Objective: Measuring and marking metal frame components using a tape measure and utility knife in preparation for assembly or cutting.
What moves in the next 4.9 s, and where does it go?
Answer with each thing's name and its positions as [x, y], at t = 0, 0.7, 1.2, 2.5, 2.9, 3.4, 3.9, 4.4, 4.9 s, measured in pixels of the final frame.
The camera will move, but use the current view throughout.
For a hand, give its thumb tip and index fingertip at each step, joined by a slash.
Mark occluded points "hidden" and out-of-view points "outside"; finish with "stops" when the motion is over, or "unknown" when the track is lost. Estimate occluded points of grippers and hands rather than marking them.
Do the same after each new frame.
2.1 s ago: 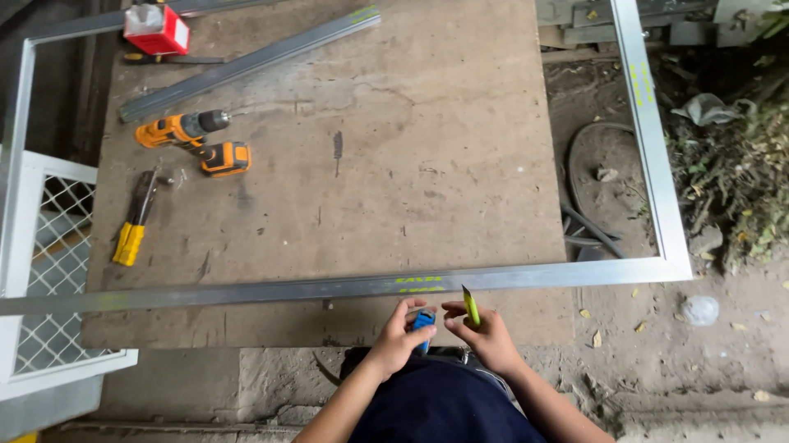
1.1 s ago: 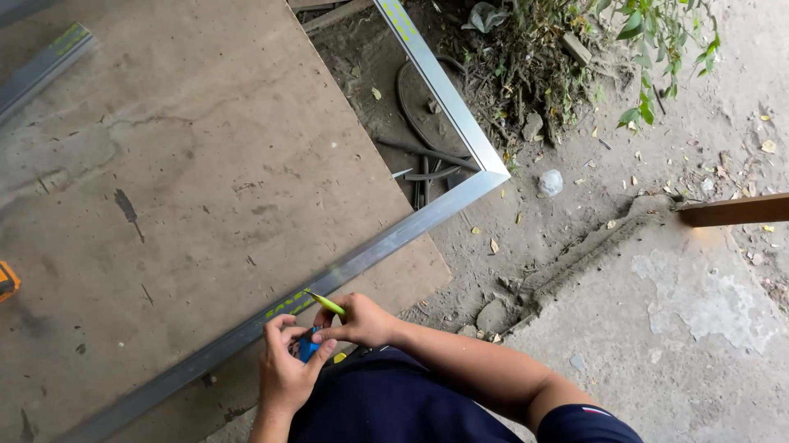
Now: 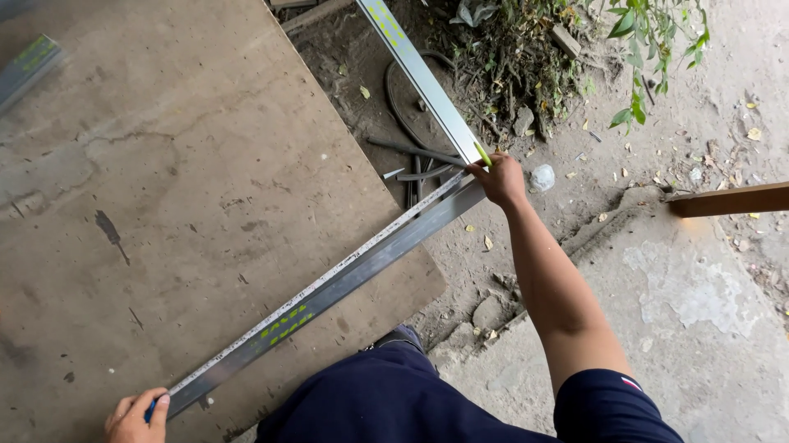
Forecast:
blue tape measure: [153, 410] [164, 389] [174, 387] hidden [97, 442] stops
yellow-green utility knife: [483, 155] [490, 151] [416, 217] [351, 254] [355, 247] [368, 242] stops
left hand: [167, 392]/[168, 390] [178, 381]/[180, 375] [188, 378]/[191, 373] [125, 408]/[129, 404] [133, 425]/[137, 424] stops
right hand: [466, 169]/[472, 168] [470, 167]/[476, 166] [410, 223]/[412, 208] [360, 261]/[359, 254] [361, 249]/[366, 249] [373, 244]/[377, 243] stops

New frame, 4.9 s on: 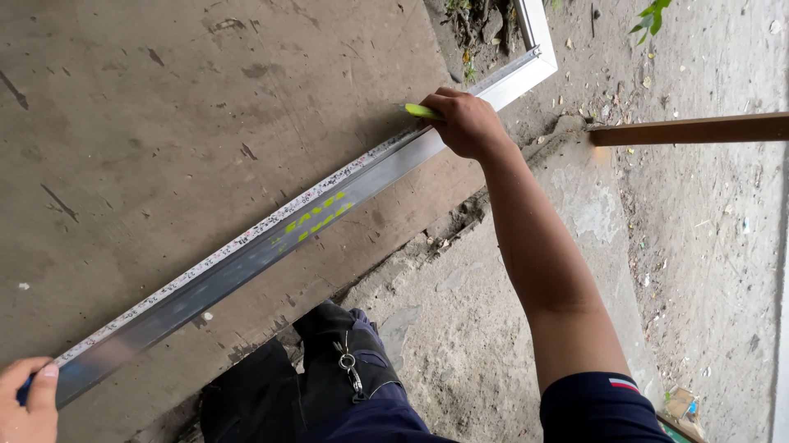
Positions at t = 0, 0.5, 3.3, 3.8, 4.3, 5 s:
blue tape measure: [26, 390] [38, 379] hidden hidden outside outside
yellow-green utility knife: [423, 112] [405, 192] [321, 187] [324, 191] [323, 200] [217, 333]
right hand: [423, 115]/[425, 114] [400, 211]/[394, 195] [292, 204]/[296, 211] [297, 207]/[301, 213] [299, 210]/[301, 222] [229, 352]/[220, 320]

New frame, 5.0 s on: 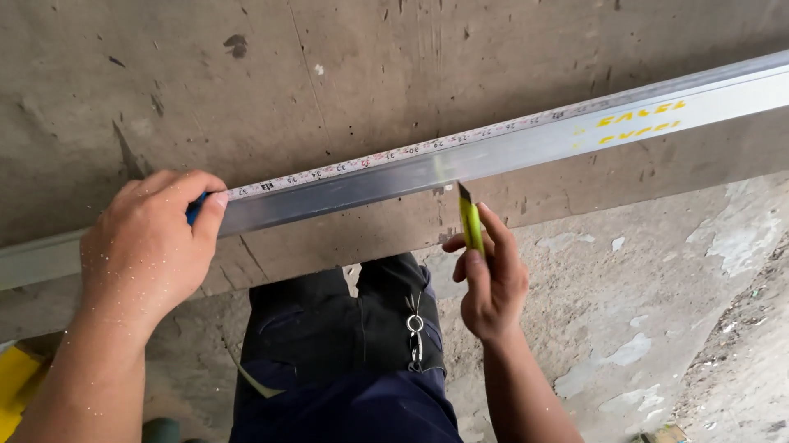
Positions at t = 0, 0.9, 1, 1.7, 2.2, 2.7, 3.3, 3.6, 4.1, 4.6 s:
blue tape measure: [196, 208] [192, 218] [191, 218] [185, 224] [187, 224] [200, 217] [205, 213] [203, 209] [176, 184] [199, 197]
yellow-green utility knife: [471, 223] [456, 221] [454, 220] [440, 219] [440, 220] [421, 226] [360, 230] [305, 229] [295, 234] [300, 228]
left hand: [209, 196]/[222, 206] [215, 195]/[224, 199] [215, 194]/[223, 200] [214, 197]/[221, 204] [215, 198]/[222, 203] [218, 196]/[226, 201] [217, 188]/[222, 198] [217, 185]/[217, 192] [212, 182]/[209, 190] [214, 177]/[210, 183]
right hand: [478, 249]/[481, 211] [460, 247]/[467, 210] [457, 246]/[463, 210] [442, 243]/[444, 213] [441, 244]/[443, 213] [426, 251]/[424, 218] [368, 261]/[362, 226] [325, 270]/[310, 230] [308, 276]/[296, 233] [310, 268]/[302, 231]

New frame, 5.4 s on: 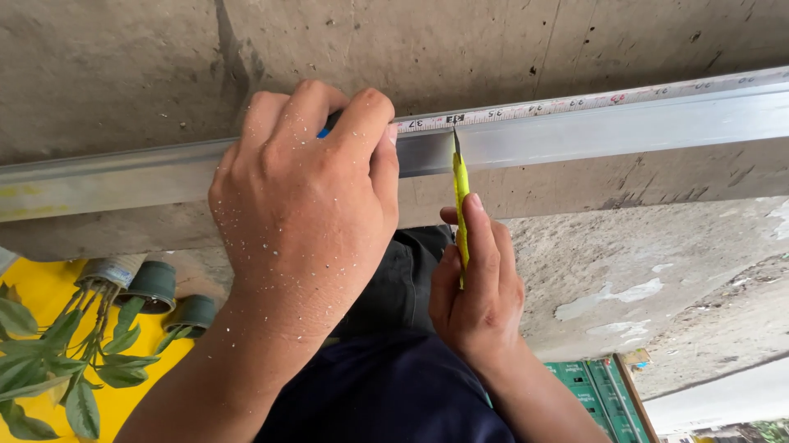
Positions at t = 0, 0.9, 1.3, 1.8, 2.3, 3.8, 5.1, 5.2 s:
blue tape measure: [328, 128] [333, 130] [333, 130] [338, 139] [343, 146] [336, 130] [281, 104] [279, 110]
yellow-green utility knife: [461, 197] [459, 194] [459, 193] [459, 188] [460, 189] [508, 237] [604, 313] [594, 302]
left hand: [369, 121]/[368, 142] [370, 132]/[372, 143] [371, 132]/[371, 139] [353, 137]/[369, 153] [346, 138]/[374, 144] [352, 130]/[368, 148] [317, 90]/[319, 91] [315, 97]/[319, 98]
right hand: [464, 247]/[476, 204] [460, 251]/[477, 204] [466, 254]/[476, 202] [471, 257]/[475, 202] [479, 262]/[479, 202] [505, 273]/[525, 230] [545, 307]/[585, 272] [542, 305]/[578, 268]

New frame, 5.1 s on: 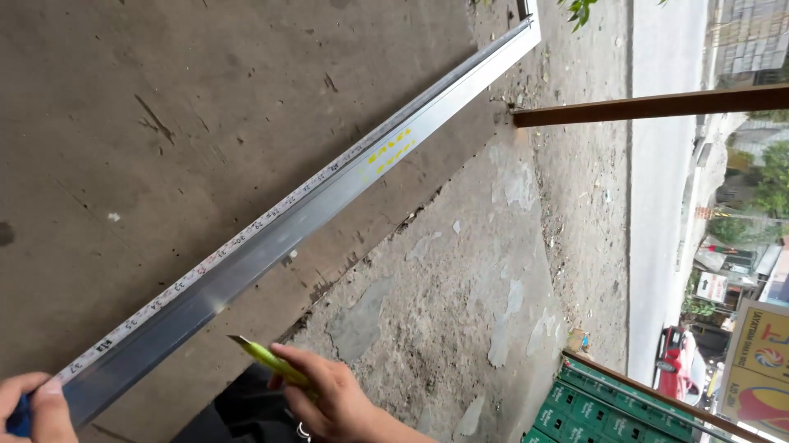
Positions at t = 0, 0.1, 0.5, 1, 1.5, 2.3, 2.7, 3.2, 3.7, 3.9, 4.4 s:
blue tape measure: [21, 416] [18, 422] [19, 423] hidden hidden outside outside outside outside stops
yellow-green utility knife: [274, 363] [276, 360] [262, 367] [243, 378] [239, 383] [409, 364] [376, 359] [140, 284] outside hidden hidden
left hand: [49, 380]/[54, 379] [47, 386]/[54, 384] [45, 389]/[53, 390] [58, 385]/[51, 400] [44, 383]/[46, 399] outside outside outside unknown
right hand: [286, 385]/[275, 347] [292, 385]/[280, 347] [283, 391]/[270, 353] [290, 389]/[275, 352] [286, 391]/[271, 355] [416, 326]/[395, 329] [378, 324]/[354, 346] [192, 257]/[205, 256] outside outside outside

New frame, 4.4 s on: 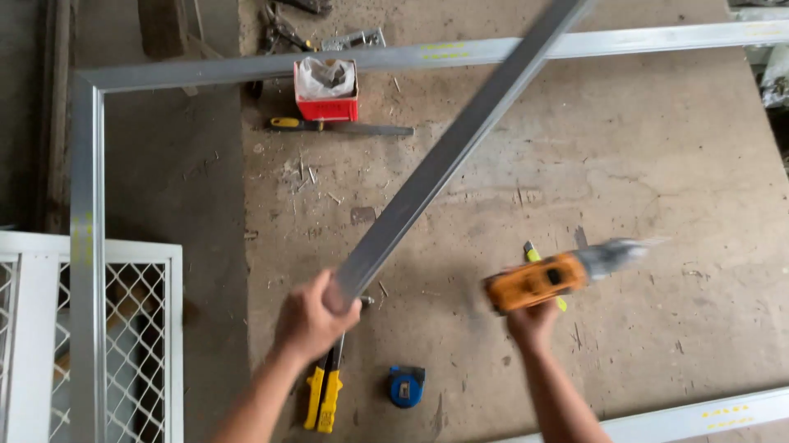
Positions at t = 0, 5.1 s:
yellow-green utility knife: [542, 271] [674, 361]
short aluminum bar: [456, 145] [419, 340]
orange cordless drill: [552, 278] [666, 296]
left hand: [364, 306]/[344, 284] outside
right hand: [498, 278]/[516, 271] [573, 339]/[591, 335]

